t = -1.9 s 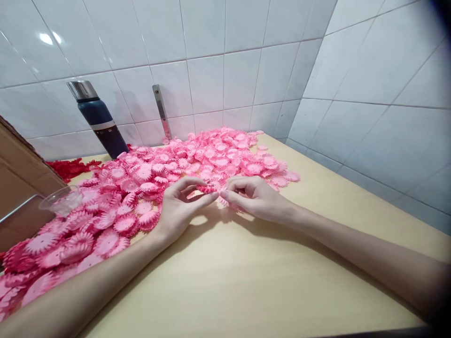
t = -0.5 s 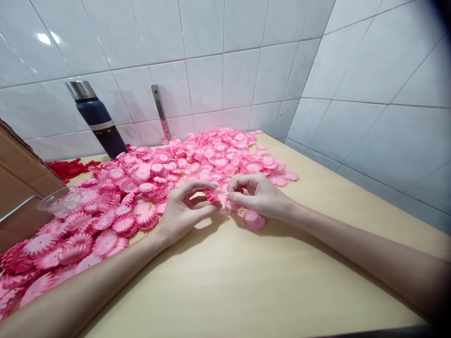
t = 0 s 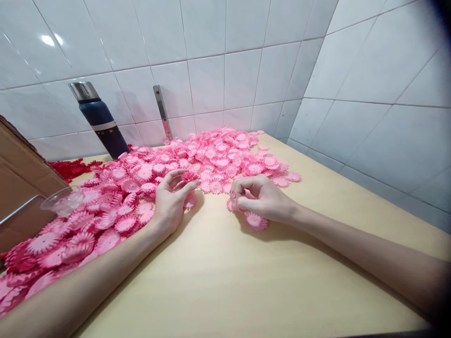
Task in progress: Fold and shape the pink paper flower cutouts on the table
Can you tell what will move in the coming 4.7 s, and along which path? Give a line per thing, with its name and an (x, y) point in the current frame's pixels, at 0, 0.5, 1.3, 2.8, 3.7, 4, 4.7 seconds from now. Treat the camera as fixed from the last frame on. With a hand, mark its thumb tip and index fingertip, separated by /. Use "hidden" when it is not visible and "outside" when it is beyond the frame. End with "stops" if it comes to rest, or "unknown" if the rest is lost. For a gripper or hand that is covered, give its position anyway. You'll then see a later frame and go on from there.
stack of pink flower cutouts: (189, 200) (216, 196) (217, 185) (209, 192) (212, 194) stops
left hand: (200, 184)/(189, 174) (219, 206)/(219, 189) (220, 202)/(211, 178) (215, 201)/(206, 188) (220, 207)/(216, 184) stops
right hand: (236, 203)/(242, 206) (224, 200)/(227, 204) (226, 191)/(223, 191) (231, 157)/(228, 159) (215, 193)/(217, 200) stops

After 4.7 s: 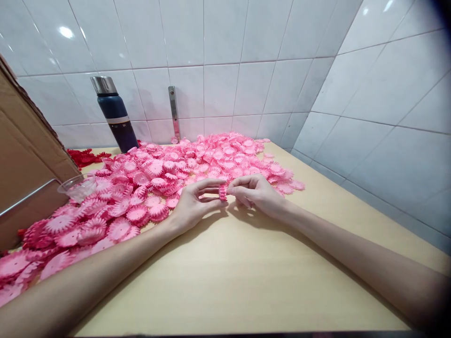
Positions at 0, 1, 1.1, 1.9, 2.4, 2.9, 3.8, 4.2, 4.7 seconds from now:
left hand: (230, 205)/(227, 184) (231, 209)/(229, 187) (231, 209)/(229, 187) (229, 203)/(226, 184) (232, 205)/(234, 191) (230, 202)/(223, 193) (232, 205)/(225, 201) (230, 204)/(222, 181) (230, 202)/(222, 183)
right hand: (226, 190)/(228, 197) (228, 195)/(228, 201) (228, 195)/(228, 200) (227, 194)/(228, 201) (227, 198)/(230, 204) (229, 187)/(236, 199) (237, 169)/(248, 187) (244, 166)/(248, 181) (230, 197)/(230, 192)

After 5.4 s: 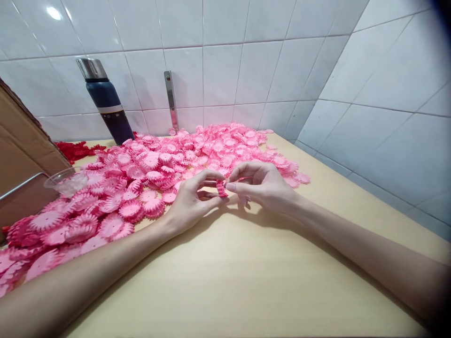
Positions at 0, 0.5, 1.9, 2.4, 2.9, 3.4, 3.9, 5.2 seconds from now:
left hand: (229, 200)/(227, 184) (229, 197)/(228, 189) (227, 198)/(225, 179) (227, 196)/(226, 182) (230, 201)/(229, 186) (224, 192)/(216, 171) (233, 205)/(229, 188) (227, 185)/(224, 190)
right hand: (229, 191)/(231, 184) (235, 183)/(237, 178) (227, 183)/(226, 175) (234, 183)/(237, 178) (228, 189)/(234, 184) (244, 176)/(243, 169) (236, 180)/(238, 172) (228, 185)/(231, 174)

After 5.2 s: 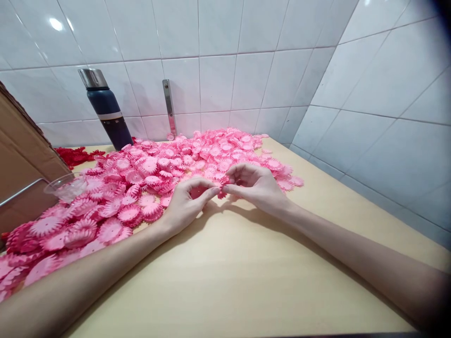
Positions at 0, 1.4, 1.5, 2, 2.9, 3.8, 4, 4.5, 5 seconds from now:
stack of pink flower cutouts: (221, 186) (219, 192) (219, 192) (219, 193) (210, 180) (218, 189) (218, 189) (216, 185) (221, 193)
left hand: (223, 189)/(220, 194) (224, 189)/(222, 198) (225, 191)/(223, 197) (224, 191)/(224, 199) (210, 179)/(207, 186) (218, 187)/(217, 193) (216, 185)/(215, 192) (213, 183)/(208, 184) (225, 191)/(224, 197)
right hand: (224, 189)/(227, 178) (226, 190)/(227, 180) (226, 190)/(227, 181) (225, 193)/(226, 183) (247, 168)/(245, 164) (222, 192)/(224, 188) (227, 190)/(229, 185) (244, 172)/(247, 170) (225, 193)/(228, 189)

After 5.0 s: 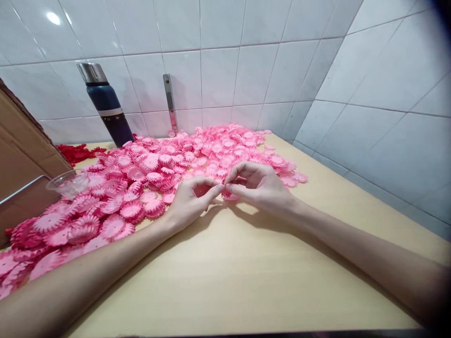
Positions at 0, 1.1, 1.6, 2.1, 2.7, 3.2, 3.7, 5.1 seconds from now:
stack of pink flower cutouts: hidden hidden hidden (204, 179) (214, 180) (217, 181) stops
left hand: (227, 186)/(226, 193) (222, 183)/(221, 191) (219, 181)/(217, 188) (206, 193)/(213, 165) (223, 191)/(215, 162) (224, 192)/(220, 167) (227, 195)/(222, 177) (224, 191)/(220, 176)
right hand: (228, 189)/(231, 185) (224, 186)/(228, 184) (249, 158)/(256, 156) (227, 185)/(228, 180) (224, 192)/(220, 189) (227, 188)/(222, 183) (229, 185)/(226, 181) (232, 181)/(235, 177)

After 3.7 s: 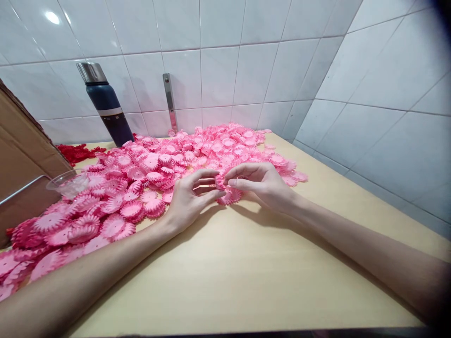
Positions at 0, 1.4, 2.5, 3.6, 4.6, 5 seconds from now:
right hand: (229, 184)/(226, 181) (232, 180)/(235, 176) (232, 180)/(233, 177) (229, 184)/(231, 181) (226, 187)/(227, 182) (227, 185)/(227, 182)

